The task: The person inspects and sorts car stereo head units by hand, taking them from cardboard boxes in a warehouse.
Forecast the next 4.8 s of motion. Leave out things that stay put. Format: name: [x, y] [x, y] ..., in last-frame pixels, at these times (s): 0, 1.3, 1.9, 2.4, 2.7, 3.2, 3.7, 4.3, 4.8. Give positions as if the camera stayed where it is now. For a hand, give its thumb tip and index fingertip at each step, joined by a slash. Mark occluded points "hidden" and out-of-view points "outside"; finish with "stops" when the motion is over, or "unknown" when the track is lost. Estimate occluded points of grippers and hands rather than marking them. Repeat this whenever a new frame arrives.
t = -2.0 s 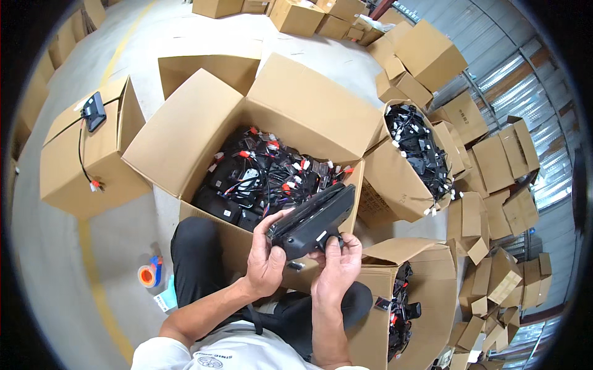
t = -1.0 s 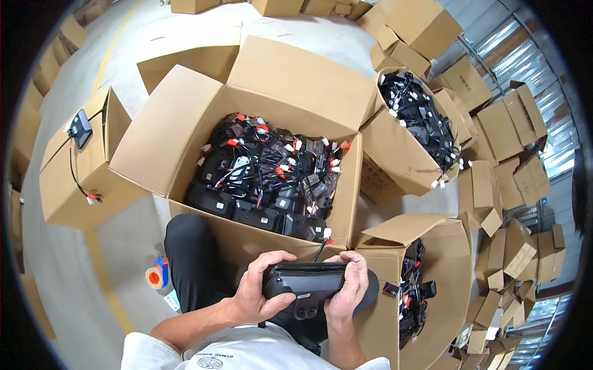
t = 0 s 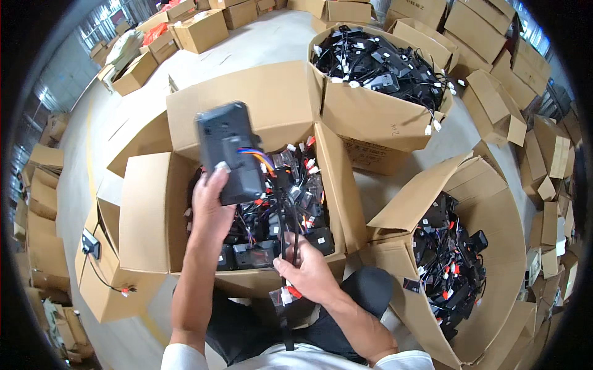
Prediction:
pair of black head units with cables: [230, 153] [313, 160] [306, 158] stops
pair of black head units with cables: hidden [505, 292] [478, 273] [476, 270] [525, 253] [553, 222] [405, 312] [304, 289] [297, 296]
left hand: [216, 169]/[228, 161] [289, 179]/[276, 167] [262, 249]/[260, 236] [265, 249]/[262, 239] [265, 248]/[262, 239] [328, 253]/[363, 242] [274, 257]/[298, 228] [297, 320]/[290, 264] [266, 276]/[284, 278]
right hand: [277, 263]/[284, 237] [305, 357]/[309, 339] [477, 281]/[486, 279] [473, 277]/[479, 275] [531, 262]/[531, 259] unknown

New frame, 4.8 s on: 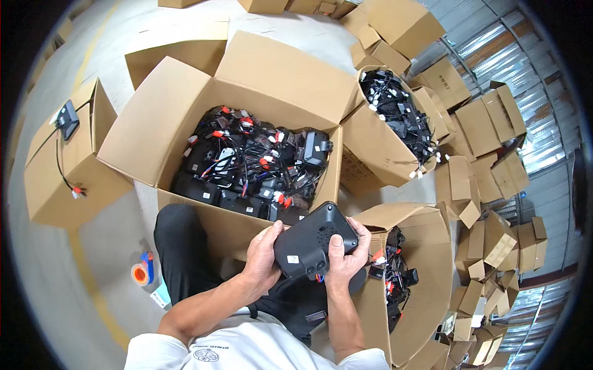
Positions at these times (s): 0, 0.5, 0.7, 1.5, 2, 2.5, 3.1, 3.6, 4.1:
pair of black head units with cables: [314, 241] [281, 175] [257, 124] [296, 135] [292, 132] [284, 144] [291, 140] stops
left hand: [276, 221]/[292, 228] [269, 196]/[270, 185] [253, 133]/[255, 135] [292, 137]/[283, 138] [284, 136]/[283, 139] [277, 148]/[275, 149] [284, 142]/[278, 142] [278, 146]/[268, 143] [258, 197]/[255, 189]
right hand: [333, 234]/[350, 220] [292, 252]/[300, 211] [297, 224]/[291, 209] [317, 178]/[322, 171] [311, 176]/[316, 169] [308, 180]/[312, 169] [335, 172]/[342, 167] [341, 172]/[359, 170] [419, 242]/[418, 235]

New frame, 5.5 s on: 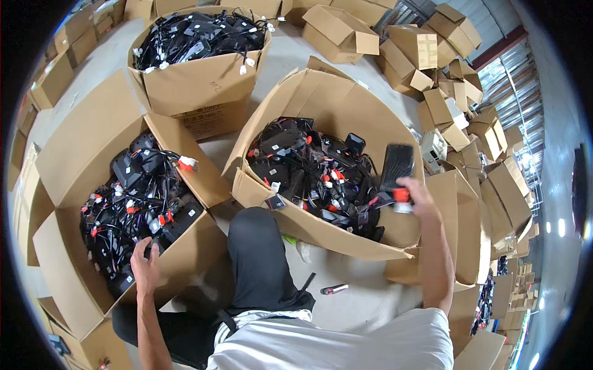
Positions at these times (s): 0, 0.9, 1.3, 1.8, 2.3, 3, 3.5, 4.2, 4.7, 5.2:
pair of black head units with cables: [397, 171] [216, 106] [133, 221] [126, 270] [167, 284] [71, 200] [113, 185] [116, 193] [109, 193] [109, 193]
left hand: [153, 246]/[149, 240] [118, 252]/[111, 225] [148, 270]/[109, 271] [145, 302]/[99, 281] [151, 305]/[124, 287] [67, 217]/[75, 210] [110, 187]/[109, 189] [111, 196]/[112, 200] [115, 222]/[113, 218] [152, 242]/[146, 237]
right hand: [402, 183]/[399, 182] [241, 132]/[226, 124] [161, 237]/[158, 222] [137, 261]/[132, 218] [171, 239]/[170, 224] [137, 257]/[134, 244] [128, 184]/[117, 167] [136, 219]/[130, 205] [325, 142]/[330, 141] [296, 167]/[307, 157]

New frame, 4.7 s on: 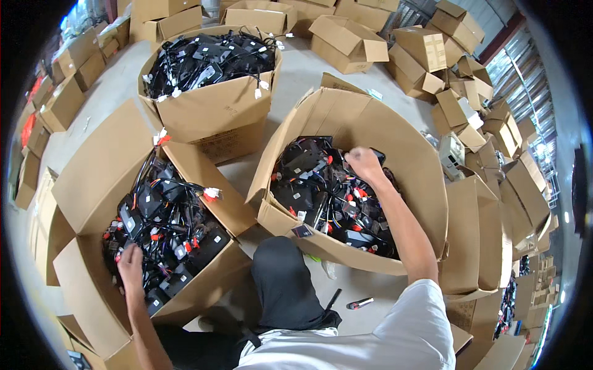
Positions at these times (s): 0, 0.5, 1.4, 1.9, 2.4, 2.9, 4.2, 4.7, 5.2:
pair of black head units with cables: [304, 162] [301, 165] [285, 167] [205, 280] [204, 288] [208, 290] [142, 277] [100, 243] [121, 235]
left hand: [138, 250]/[136, 246] [177, 269]/[171, 264] [196, 259]/[192, 250] [223, 266]/[242, 249] [174, 285]/[201, 251] [208, 284]/[207, 262] [141, 298]/[152, 274] [100, 245]/[104, 243] [116, 235]/[115, 238]
right hand: [345, 160]/[349, 157] [317, 186]/[326, 174] [368, 77]/[368, 70] [265, 225]/[268, 187] [246, 223]/[249, 211] [228, 272]/[217, 250] [194, 306]/[170, 253] [138, 187]/[130, 179] [171, 247]/[162, 230]

